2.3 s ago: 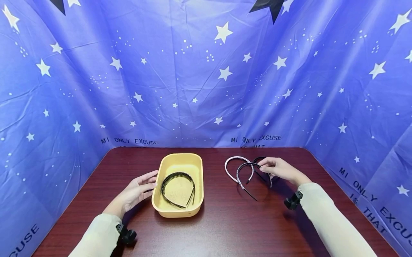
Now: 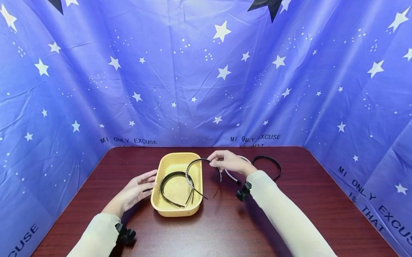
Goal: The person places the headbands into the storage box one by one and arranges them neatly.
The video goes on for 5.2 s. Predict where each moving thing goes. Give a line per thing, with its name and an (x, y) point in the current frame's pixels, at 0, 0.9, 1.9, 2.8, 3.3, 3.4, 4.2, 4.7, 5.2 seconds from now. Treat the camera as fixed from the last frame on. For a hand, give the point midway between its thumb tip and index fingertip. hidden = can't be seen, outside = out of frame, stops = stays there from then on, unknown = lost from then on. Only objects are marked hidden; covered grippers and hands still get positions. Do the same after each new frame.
patterned toothed headband: (203, 176) (184, 178) (176, 181) (176, 184) stops
right hand: (212, 163) (193, 165) (184, 166) (184, 169) (185, 170) (185, 170) (185, 167) (184, 164) (185, 163)

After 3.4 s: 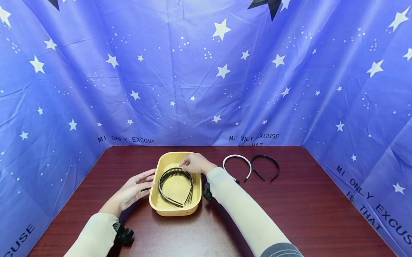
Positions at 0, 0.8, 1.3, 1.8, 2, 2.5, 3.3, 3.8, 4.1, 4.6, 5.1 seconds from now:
right hand: (184, 170) (184, 166) (183, 163) (184, 162) (185, 162) (196, 158) (223, 155) (236, 153) (242, 153) (247, 155) (247, 157)

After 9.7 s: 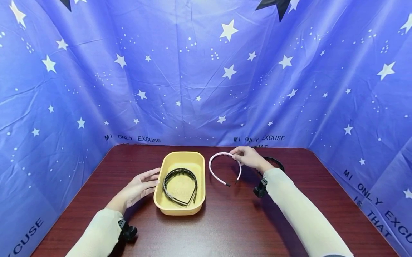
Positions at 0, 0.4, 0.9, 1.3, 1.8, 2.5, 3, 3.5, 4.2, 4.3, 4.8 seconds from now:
pale pink headband: hidden (221, 168) (215, 170) (209, 171) (197, 173) (184, 178) (181, 180) (180, 182) stops

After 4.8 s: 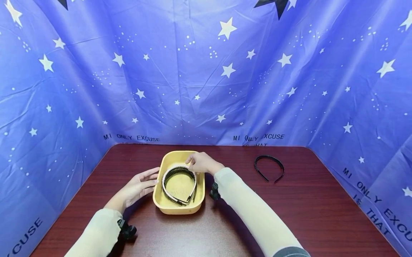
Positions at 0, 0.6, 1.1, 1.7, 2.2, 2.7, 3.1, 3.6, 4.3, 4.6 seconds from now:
right hand: (191, 167) (190, 165) (190, 163) (195, 161) (203, 159) (214, 158) (227, 158) (240, 159) (263, 156) (273, 156)

